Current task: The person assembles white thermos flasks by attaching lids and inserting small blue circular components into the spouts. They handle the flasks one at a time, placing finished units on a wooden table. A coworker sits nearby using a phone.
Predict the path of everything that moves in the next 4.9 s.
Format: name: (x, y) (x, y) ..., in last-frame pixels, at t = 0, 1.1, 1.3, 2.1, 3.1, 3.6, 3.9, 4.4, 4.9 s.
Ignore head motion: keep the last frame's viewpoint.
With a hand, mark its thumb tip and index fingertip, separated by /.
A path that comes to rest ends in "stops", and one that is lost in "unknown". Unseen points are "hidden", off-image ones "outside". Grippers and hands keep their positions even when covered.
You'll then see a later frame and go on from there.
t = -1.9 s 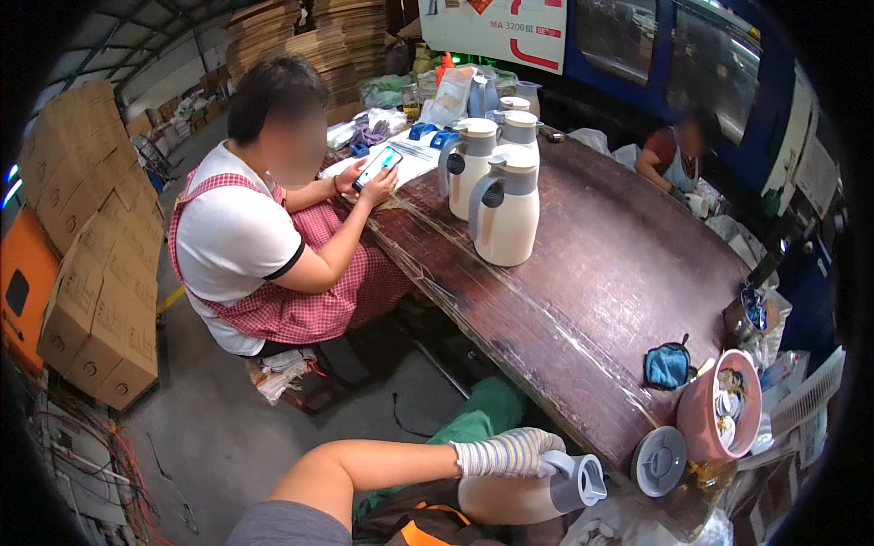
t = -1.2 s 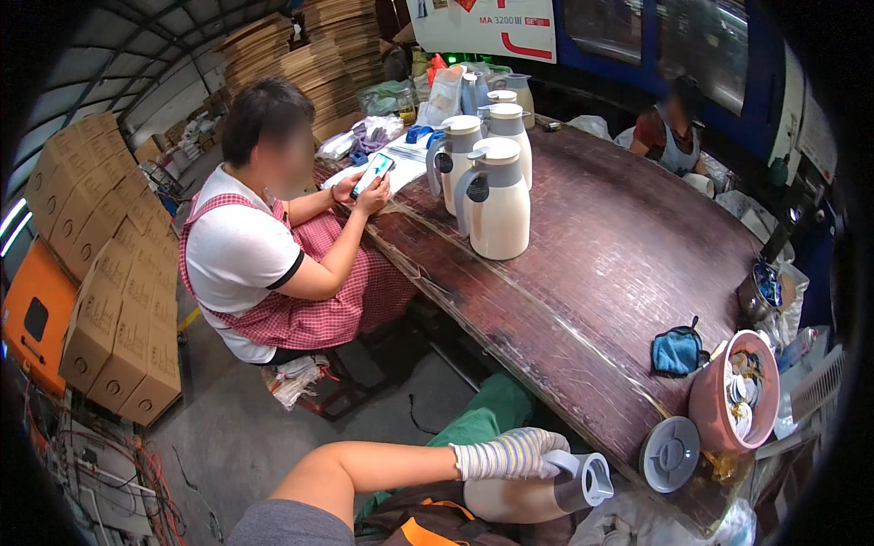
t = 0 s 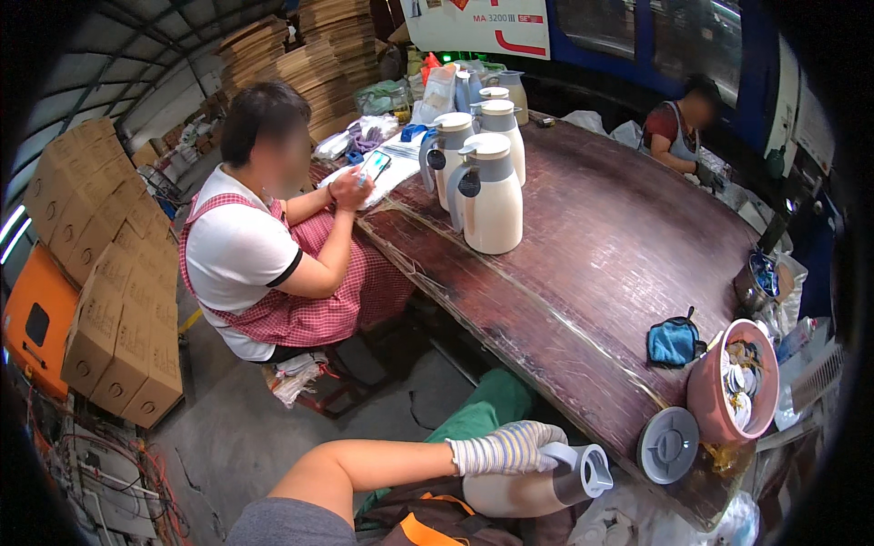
white thermos flask with grey handle: (530, 486) (525, 483) (518, 481) (498, 488) (504, 485) (499, 486) (494, 485) (501, 483) (504, 478)
white flask lid with grey lever: hidden (597, 481) (592, 482) (527, 509) (588, 479) (556, 492) (531, 504) (550, 486) (564, 471)
left hand: (552, 466)/(563, 453) (543, 487)/(557, 465) (541, 484)/(555, 467) (559, 444)/(573, 431) (529, 459)/(553, 447) (524, 458)/(550, 447) (532, 456)/(566, 451) (550, 451)/(563, 439) (533, 449)/(555, 433)
right hand: outside (574, 498)/(610, 447) (566, 498)/(607, 448) (512, 528)/(521, 477) (564, 492)/(597, 443) (529, 512)/(555, 459) (513, 532)/(518, 485) (525, 508)/(548, 458) (531, 500)/(560, 446)

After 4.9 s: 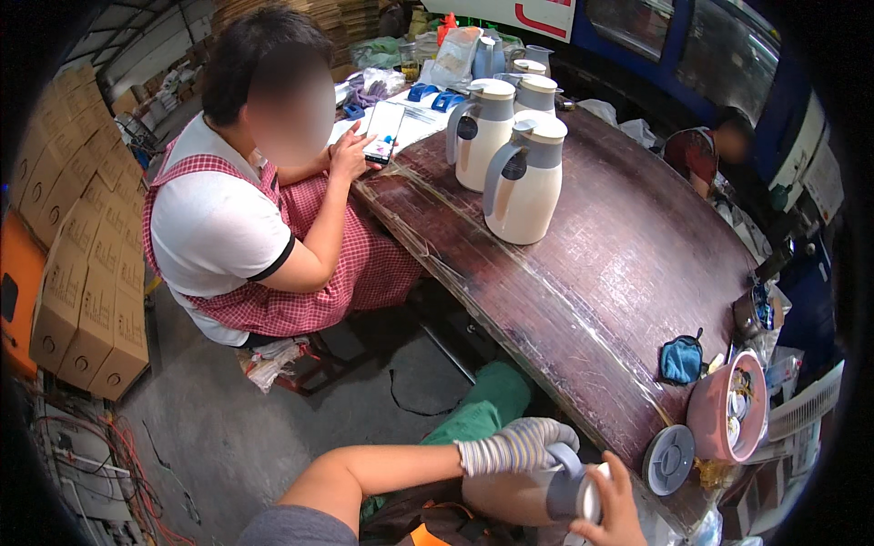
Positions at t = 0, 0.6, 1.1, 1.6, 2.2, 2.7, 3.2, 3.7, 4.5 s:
white thermos flask with grey handle: (524, 494) (510, 500) (531, 483) (535, 479) (536, 476) (535, 473) (565, 483) stops
white flask lid with grey lever: (595, 494) (570, 517) (599, 485) (596, 480) (599, 476) (602, 470) (605, 437) stops
left hand: (555, 465)/(577, 450) (537, 479)/(554, 473) (552, 541)/(541, 542) (559, 528)/(566, 520) (562, 517)/(565, 504) (539, 512)/(559, 493) (575, 491)/(570, 488) (572, 487)/(569, 483) (565, 484)/(563, 479)
right hand: (565, 524)/(590, 468) outside/(567, 491) (577, 498)/(597, 458) (577, 499)/(590, 455) (582, 491)/(595, 450) (589, 491)/(607, 448) (730, 434)/(730, 432) (754, 397)/(755, 393) (752, 414)/(753, 407)

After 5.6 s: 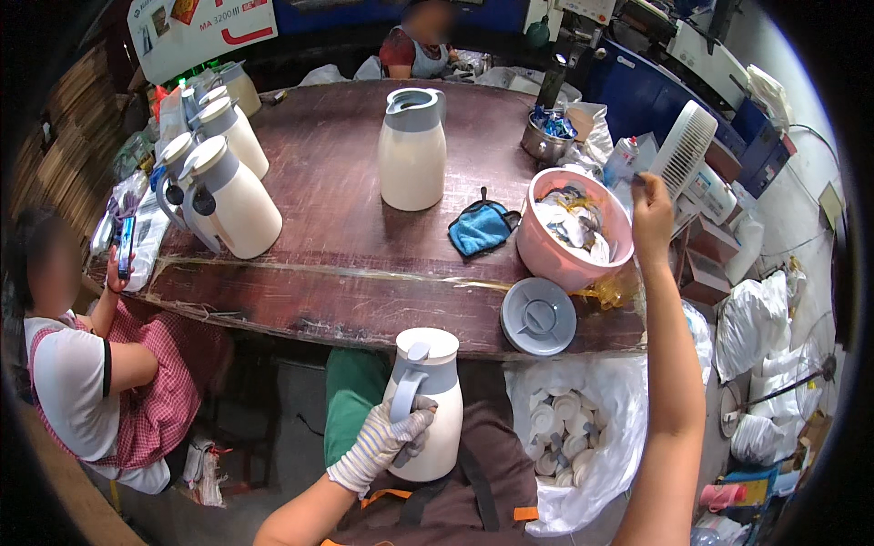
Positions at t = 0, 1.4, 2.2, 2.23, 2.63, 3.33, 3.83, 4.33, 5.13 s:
white thermos flask with grey handle: (426, 409) (430, 408) (426, 411) (425, 412) (426, 410) (435, 410) (433, 415) (431, 424) (402, 433)
white flask lid with grey lever: (426, 344) (433, 343) (433, 344) (432, 344) (433, 343) (436, 344) (432, 353) (433, 368) (403, 368)
round blue tag with gold string: (638, 182) (551, 312) (430, 407) (429, 408) (386, 391) (443, 390) (443, 378) (448, 394) (461, 405)
left hand: (433, 414)/(436, 410) (394, 387)/(418, 396) (410, 408)/(412, 398) (408, 408)/(411, 398) (379, 397)/(381, 388) (426, 402)/(419, 374) (441, 414)/(428, 374) (417, 429)/(404, 393) (377, 413)/(365, 389)
right hand: (636, 194)/(635, 182) (561, 317)/(552, 315) (434, 418)/(446, 424) (438, 419)/(446, 424) (479, 389)/(466, 399) (451, 404)/(445, 367) (450, 380)/(446, 354) (456, 394)/(454, 391) (477, 402)/(476, 401)

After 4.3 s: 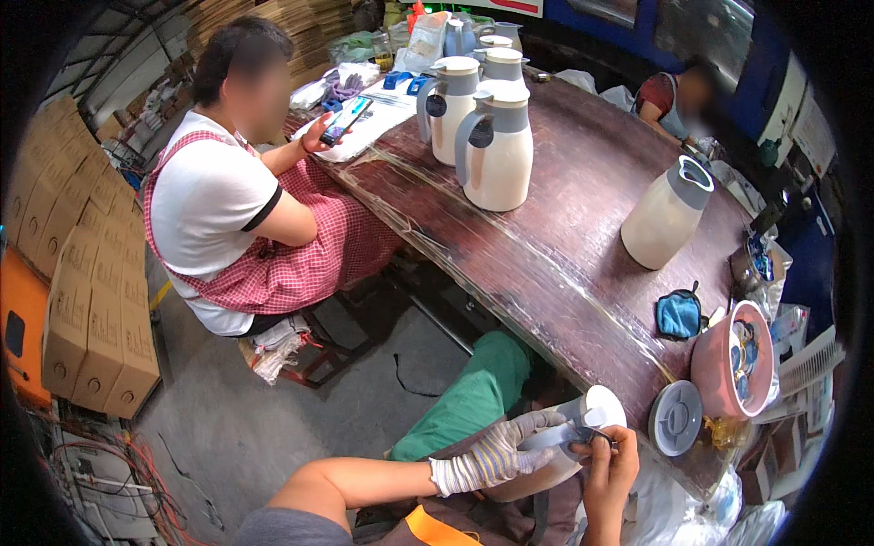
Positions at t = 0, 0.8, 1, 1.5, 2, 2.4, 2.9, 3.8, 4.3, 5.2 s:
white thermos flask with grey handle: (549, 450) (527, 445) (535, 444) (532, 438) (524, 439) (516, 441) (517, 445) (508, 180) (504, 159) (504, 159)
white flask lid with grey lever: (604, 409) (595, 395) (605, 392) (592, 381) (584, 384) (567, 387) (568, 397) (509, 116) (507, 94) (507, 94)
round blue tag with gold string: (595, 437) (596, 451) (565, 451) (554, 454) (533, 450) (559, 455) (558, 461) (504, 164) hidden hidden
white thermos flask with grey handle: (665, 214) (665, 214) (665, 214) (665, 214) (665, 214) (665, 214) (665, 214) (665, 214) (662, 216) (539, 444)
left hand: (550, 451)/(559, 414) (535, 419)/(537, 393) (533, 419)/(549, 405) (532, 415)/(541, 401) (524, 402)/(523, 390) (518, 409)/(512, 383) (519, 427)/(509, 402) (486, 142)/(470, 133) (414, 247)/(418, 245) (563, 432)/(556, 407)
right hand: (602, 441)/(601, 437) (609, 456)/(607, 455) (582, 458)/(581, 454) (573, 463)/(569, 458) (546, 465)/(551, 460) (575, 461)/(572, 458) (573, 466)/(571, 464) (611, 407)/(626, 388) (670, 201)/(692, 184) (605, 493)/(618, 494)

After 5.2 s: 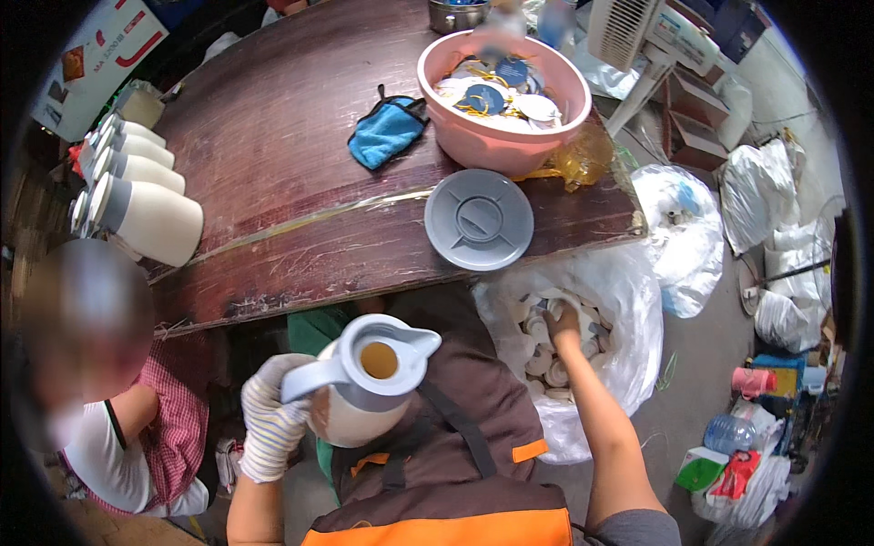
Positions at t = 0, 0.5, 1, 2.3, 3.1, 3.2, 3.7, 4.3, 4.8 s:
white thermos flask with grey handle: (366, 386) (382, 383) (391, 382) (361, 386) (351, 406) (350, 415) (354, 421) (349, 371) (375, 353)
white flask lid with grey lever: hidden hidden (524, 330) (409, 370) (358, 427) (359, 440) (393, 362) (315, 308) (337, 283)
left hand: (319, 392)/(310, 367) (343, 395)/(338, 362) (370, 401)/(366, 374) (358, 399)/(352, 359) (335, 379)/(332, 355) (345, 393)/(344, 372) (383, 460)/(387, 434) (358, 392)/(364, 359) (379, 346)/(391, 338)
right hand: (544, 311)/(559, 299) (532, 287)/(537, 282) (535, 319)/(516, 300) (407, 396)/(386, 326) (413, 496)/(341, 444) (421, 515)/(339, 474) (381, 413)/(364, 319) (507, 99)/(497, 77) (521, 81)/(520, 72)

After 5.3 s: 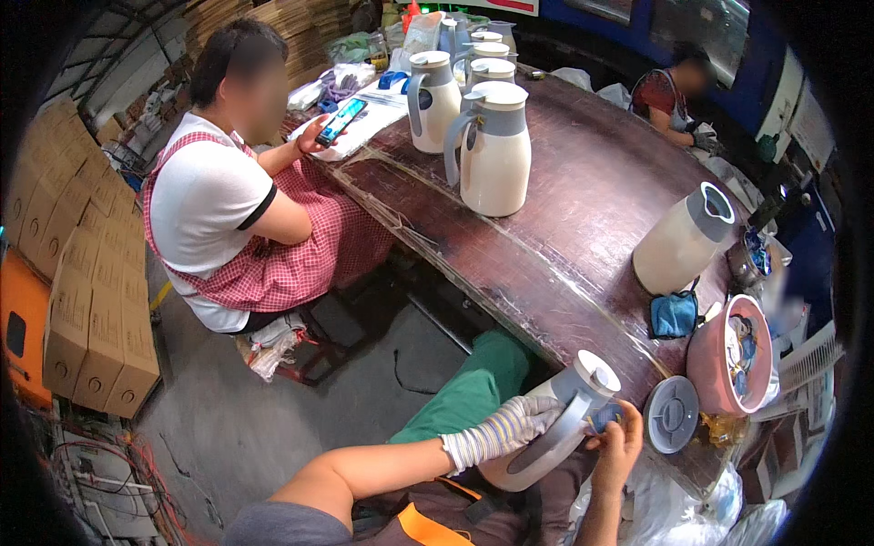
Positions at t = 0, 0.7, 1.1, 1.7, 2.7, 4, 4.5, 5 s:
white thermos flask with grey handle: (546, 429) (543, 427) (541, 426) (542, 426) (533, 426) (511, 450) (513, 450) (500, 249)
white flask lid with grey lever: (597, 373) (595, 369) (595, 369) (596, 370) (580, 364) (571, 405) (571, 404) (515, 171)
round blue tag with gold string: (606, 416) (587, 430) (572, 429) (554, 386) (637, 413) (542, 476) (546, 482) (488, 187)
left hand: (553, 417)/(563, 412) (551, 423)/(563, 407) (557, 409)/(558, 404) (548, 391)/(552, 378) (554, 409)/(555, 372) (530, 428)/(528, 400) (528, 426)/(530, 399) (472, 230)/(454, 201)
right hand: (615, 422)/(622, 401) (608, 429)/(600, 424) (591, 422)/(582, 420) (617, 438)/(609, 427) (642, 404)/(635, 406) (553, 474)/(556, 473) (559, 486)/(561, 485) (559, 477)/(558, 474)

